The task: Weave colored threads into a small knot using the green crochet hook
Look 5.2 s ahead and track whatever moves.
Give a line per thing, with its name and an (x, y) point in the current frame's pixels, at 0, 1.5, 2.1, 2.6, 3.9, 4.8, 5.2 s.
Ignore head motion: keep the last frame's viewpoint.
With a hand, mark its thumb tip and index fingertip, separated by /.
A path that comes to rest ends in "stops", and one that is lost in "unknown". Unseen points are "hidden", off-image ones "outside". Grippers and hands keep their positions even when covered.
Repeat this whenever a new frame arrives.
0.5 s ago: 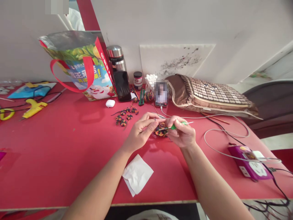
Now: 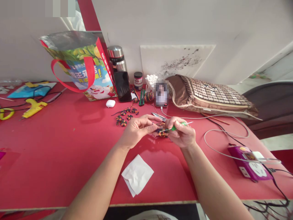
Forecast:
green-handled crochet hook: (175, 128) (175, 128) (177, 126) (176, 122) (170, 124) (167, 123) (167, 123)
small knot of colored threads: (159, 130) (159, 129) (159, 129) (161, 123) (155, 121) (151, 120) (151, 120)
left hand: (161, 126)/(161, 130) (162, 123)/(164, 121) (154, 123)/(155, 130) (161, 123)/(165, 115) (158, 121)/(153, 111) (154, 118)/(149, 111) (155, 117)/(151, 111)
right hand: (175, 122)/(170, 128) (175, 123)/(170, 129) (177, 120)/(172, 127) (177, 116)/(171, 120) (164, 121)/(159, 119) stops

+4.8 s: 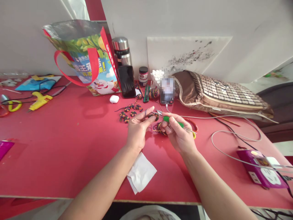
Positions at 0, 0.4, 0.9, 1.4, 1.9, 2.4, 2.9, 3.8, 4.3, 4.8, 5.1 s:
green-handled crochet hook: (174, 122) (174, 122) (174, 125) (175, 121) (174, 123) (173, 124) (175, 124) (178, 124) stops
left hand: (160, 115)/(154, 108) (160, 115)/(156, 108) (161, 119)/(157, 110) (160, 116)/(157, 107) (162, 119)/(158, 106) (161, 117)/(156, 104) (159, 116)/(155, 104) (161, 117)/(156, 103) (159, 117)/(154, 102) (155, 117)/(154, 102) (154, 118)/(154, 104)
right hand: (170, 117)/(164, 114) (170, 117)/(164, 114) (170, 121)/(164, 119) (171, 116)/(165, 115) (169, 117)/(162, 116) (169, 119)/(162, 117) (172, 118)/(165, 116) (174, 117)/(167, 116) (175, 118)/(168, 117) (174, 119)/(167, 118) (175, 120)/(169, 119)

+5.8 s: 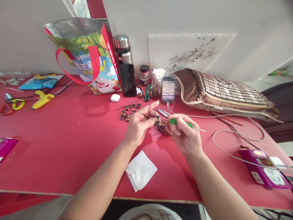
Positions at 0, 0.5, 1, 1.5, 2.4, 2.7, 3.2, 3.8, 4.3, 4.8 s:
green-handled crochet hook: (181, 123) (178, 121) (178, 120) (175, 123) (174, 127) (174, 123) (184, 125) (182, 126) (185, 127) (188, 126)
small knot of colored threads: (157, 120) (162, 119) (162, 119) (161, 119) (162, 122) (162, 121) (163, 132) (164, 136) stops
left hand: (161, 119)/(160, 104) (164, 117)/(161, 100) (166, 120)/(159, 102) (166, 119)/(158, 102) (167, 122)/(157, 101) (166, 123)/(159, 102) (167, 134)/(166, 127) (168, 139)/(171, 114) (170, 139)/(173, 116) (167, 138)/(169, 115)
right hand: (177, 117)/(170, 117) (175, 115)/(169, 113) (174, 114)/(167, 113) (170, 116)/(164, 115) (168, 119)/(163, 116) (172, 115)/(164, 115) (185, 108)/(175, 124) (180, 112)/(171, 128) (184, 109)/(176, 131) (186, 109)/(176, 129)

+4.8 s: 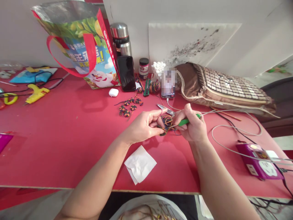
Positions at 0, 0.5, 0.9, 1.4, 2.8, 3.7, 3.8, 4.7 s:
green-handled crochet hook: (188, 120) (185, 123) (174, 129) (170, 130) (188, 118) (182, 122) (182, 122) (183, 126)
small knot of colored threads: (164, 132) (160, 125) (158, 118) (157, 118) (160, 120) (158, 119) stops
left hand: (166, 133)/(169, 110) (162, 125)/(159, 105) (159, 116)/(158, 105) (161, 114)/(157, 95) (160, 122)/(164, 103) (160, 119)/(164, 106) (159, 120)/(163, 106) (157, 121)/(165, 107)
right hand: (186, 103)/(176, 124) (181, 108)/(168, 124) (159, 123)/(156, 119) (158, 122)/(155, 117) (171, 110)/(170, 120) (169, 114)/(171, 126) stops

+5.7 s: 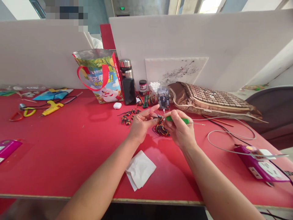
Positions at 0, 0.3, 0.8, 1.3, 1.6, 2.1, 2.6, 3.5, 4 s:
green-handled crochet hook: (178, 120) (174, 119) (172, 120) (168, 116) (168, 120) (170, 118) (171, 118) (167, 121) (168, 120)
left hand: (162, 120)/(159, 107) (161, 118)/(158, 105) (160, 117)/(157, 106) (159, 114)/(156, 103) (157, 116)/(153, 101) (159, 115)/(155, 102) (160, 115)/(154, 101) (161, 118)/(153, 102) (158, 115)/(153, 101)
right hand: (171, 110)/(165, 117) (167, 111)/(163, 115) (167, 111)/(162, 115) (169, 109)/(162, 111) (162, 116)/(158, 115) (166, 112)/(161, 112) (169, 110)/(162, 111) (165, 113)/(159, 115) (165, 114)/(160, 113)

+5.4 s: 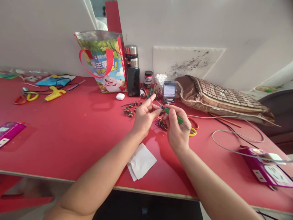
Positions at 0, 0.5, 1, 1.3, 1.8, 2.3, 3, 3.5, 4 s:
green-handled crochet hook: (173, 115) (178, 112) (179, 112) (179, 112) (178, 113) (177, 114) (177, 113) (176, 114) (174, 115)
small knot of colored threads: (162, 111) (158, 109) (157, 109) (157, 109) (155, 108) (160, 108) (162, 109) (161, 111) (162, 112)
left hand: (164, 108)/(156, 93) (161, 107)/(157, 94) (160, 107)/(156, 93) (160, 106)/(155, 91) (157, 105)/(153, 89) (165, 108)/(155, 88) (164, 106)/(157, 89) (166, 110)/(154, 89) (166, 110)/(156, 95)

